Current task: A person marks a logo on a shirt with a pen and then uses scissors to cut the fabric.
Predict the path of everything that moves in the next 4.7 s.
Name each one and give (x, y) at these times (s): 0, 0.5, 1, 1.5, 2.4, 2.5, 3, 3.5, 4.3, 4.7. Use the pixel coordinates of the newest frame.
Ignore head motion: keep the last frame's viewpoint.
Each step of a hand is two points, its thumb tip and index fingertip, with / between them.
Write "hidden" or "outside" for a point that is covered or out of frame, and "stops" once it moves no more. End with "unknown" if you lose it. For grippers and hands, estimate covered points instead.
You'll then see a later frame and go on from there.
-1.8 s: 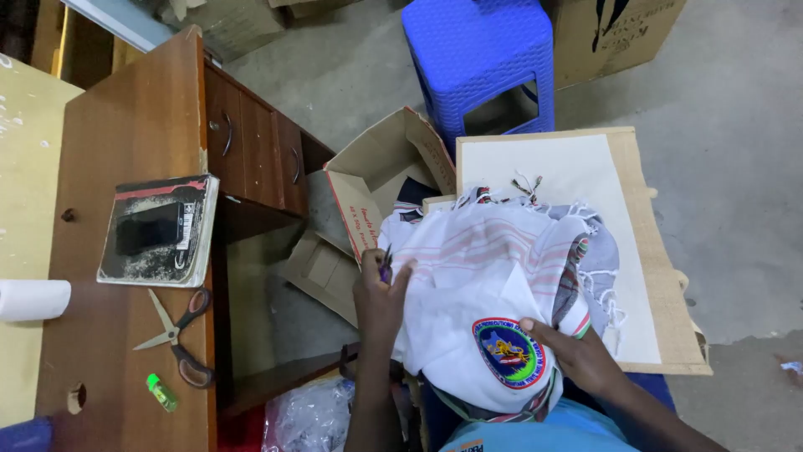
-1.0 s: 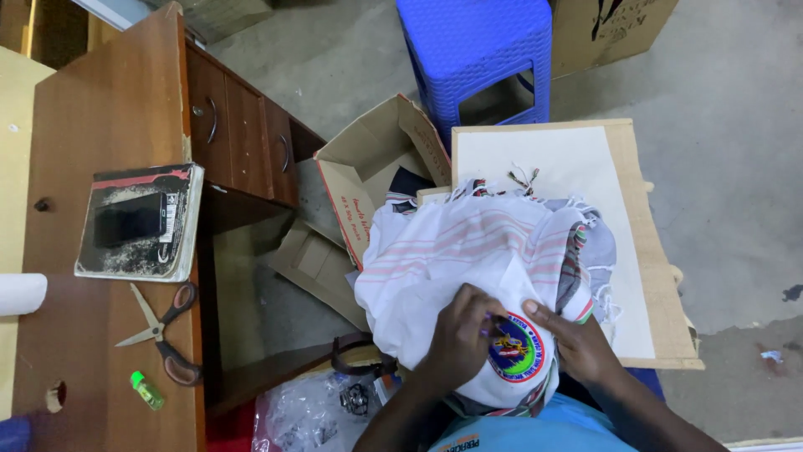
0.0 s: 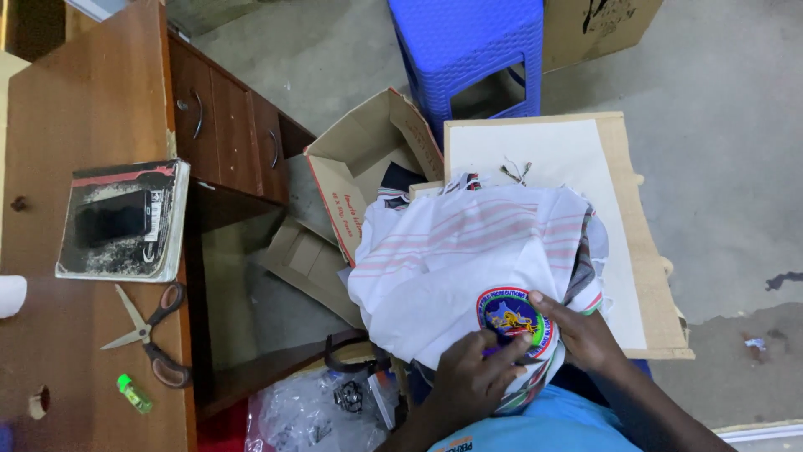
left hand: (522, 371)/(526, 340) (511, 357)/(514, 327) (513, 350)/(517, 317) stops
right hand: (537, 300)/(528, 285) (532, 309)/(559, 252) (529, 312)/(547, 265) (533, 308)/(546, 273) (533, 303)/(560, 250) (534, 305)/(549, 262) (530, 306)/(556, 262) (534, 303)/(568, 247) (534, 305)/(553, 267) (534, 306)/(560, 251)

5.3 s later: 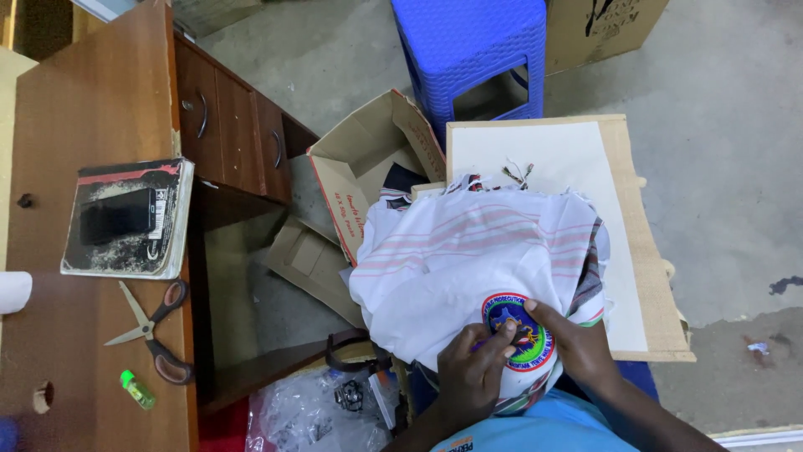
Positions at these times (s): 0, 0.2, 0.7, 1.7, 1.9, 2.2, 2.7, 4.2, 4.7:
small purple pen-like tool: (484, 343) (489, 340) (479, 342) (464, 369) (414, 327) (461, 328) (480, 390) (453, 325) (452, 324)
left hand: (508, 347)/(512, 323) (507, 345)/(514, 325) (505, 344)/(512, 325) (488, 378)/(513, 368) (424, 308)/(409, 278) (468, 327)/(472, 290) (481, 402)/(521, 369) (464, 336)/(471, 305) (462, 335)/(469, 302)
right hand: (531, 309)/(542, 276) (531, 304)/(562, 251) (544, 313)/(527, 317) (541, 313)/(530, 290) (544, 306)/(525, 304) (519, 341)/(507, 319) (545, 328)/(524, 318) stops

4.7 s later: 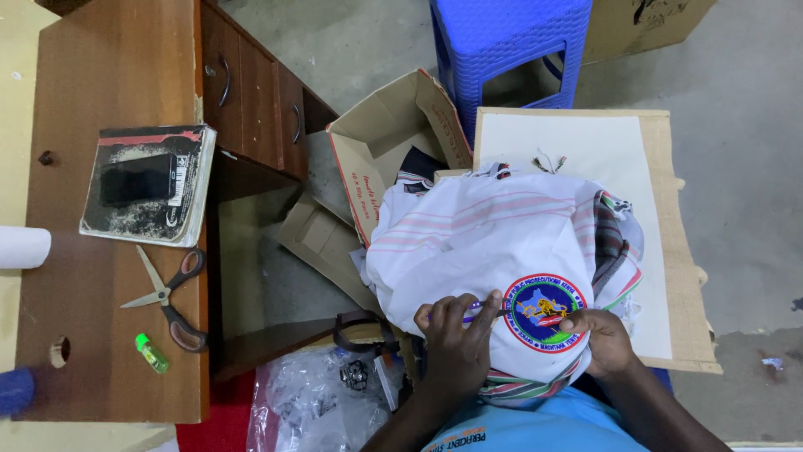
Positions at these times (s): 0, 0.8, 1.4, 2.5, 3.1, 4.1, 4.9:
left hand: (487, 325)/(499, 292) (487, 316)/(499, 295) (488, 319)/(502, 296) (488, 318)/(501, 289) (492, 308)/(502, 292) stops
right hand: (567, 327)/(542, 311) (566, 330)/(543, 315) (564, 331)/(547, 316) (566, 331)/(546, 318) (568, 332)/(541, 311) (560, 338)/(556, 346) (558, 334)/(547, 330)

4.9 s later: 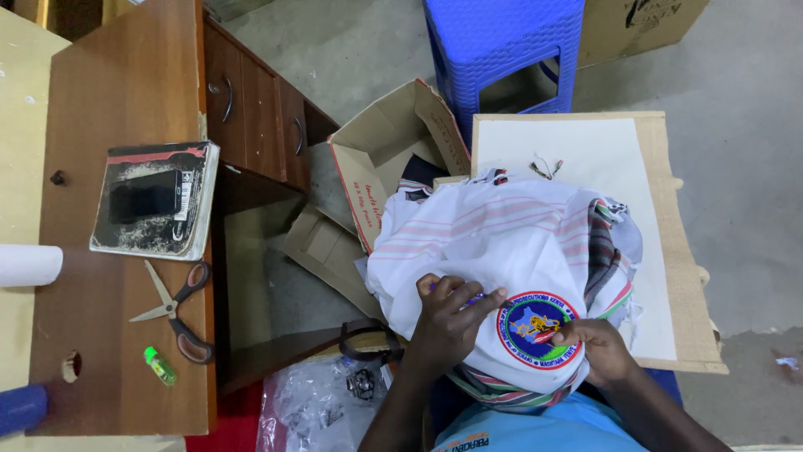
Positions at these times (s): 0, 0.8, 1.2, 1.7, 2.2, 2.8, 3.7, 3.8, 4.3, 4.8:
small purple pen-like tool: (476, 300) (479, 300) (506, 337) (495, 335) (495, 334) (490, 331) (493, 331) (495, 332) (502, 343) (501, 339)
left hand: (489, 312)/(504, 294) (489, 310)/(506, 290) (512, 347)/(507, 314) (500, 345)/(500, 312) (499, 343)/(500, 313) (495, 330)/(501, 316) (495, 333)/(501, 312) (498, 338)/(500, 310) (501, 352)/(507, 321) (500, 349)/(506, 319)
right hand: (560, 337)/(548, 333) (560, 333)/(550, 334) (565, 313)/(547, 305) (574, 328)/(561, 320) (571, 316)/(551, 308) (568, 311)/(546, 303) (574, 316)/(564, 309) (573, 314)/(559, 308) (574, 325)/(563, 318) (574, 312)/(563, 309)

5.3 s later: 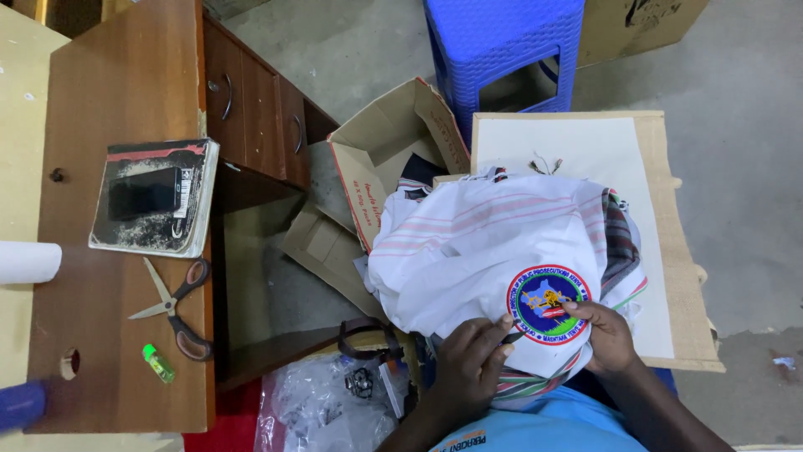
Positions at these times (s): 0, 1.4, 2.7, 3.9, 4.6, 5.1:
right hand: (572, 309)/(553, 303) (570, 311)/(560, 305) (581, 322)/(573, 315) stops

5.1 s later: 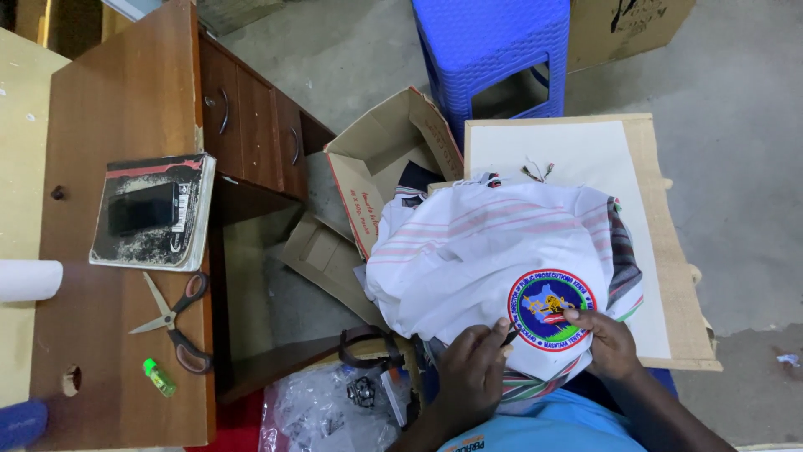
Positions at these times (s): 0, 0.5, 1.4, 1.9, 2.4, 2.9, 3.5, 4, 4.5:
small purple pen-like tool: (507, 339) (507, 336) (514, 344) (511, 339) (514, 339) (515, 336) (525, 346) stops
left hand: (504, 349)/(508, 318) (504, 347)/(509, 322) (514, 354)/(515, 324) (512, 349)/(512, 321) (510, 351)/(511, 324) (511, 346)/(514, 323) (523, 355)/(523, 326) (525, 359)/(527, 331) (520, 363)/(523, 336)
right hand: (576, 330)/(566, 322) (579, 324)/(570, 316) (562, 328)/(554, 301) (558, 328)/(549, 299) (561, 328)/(553, 301) (571, 328)/(558, 305) (556, 330)/(548, 300) stops

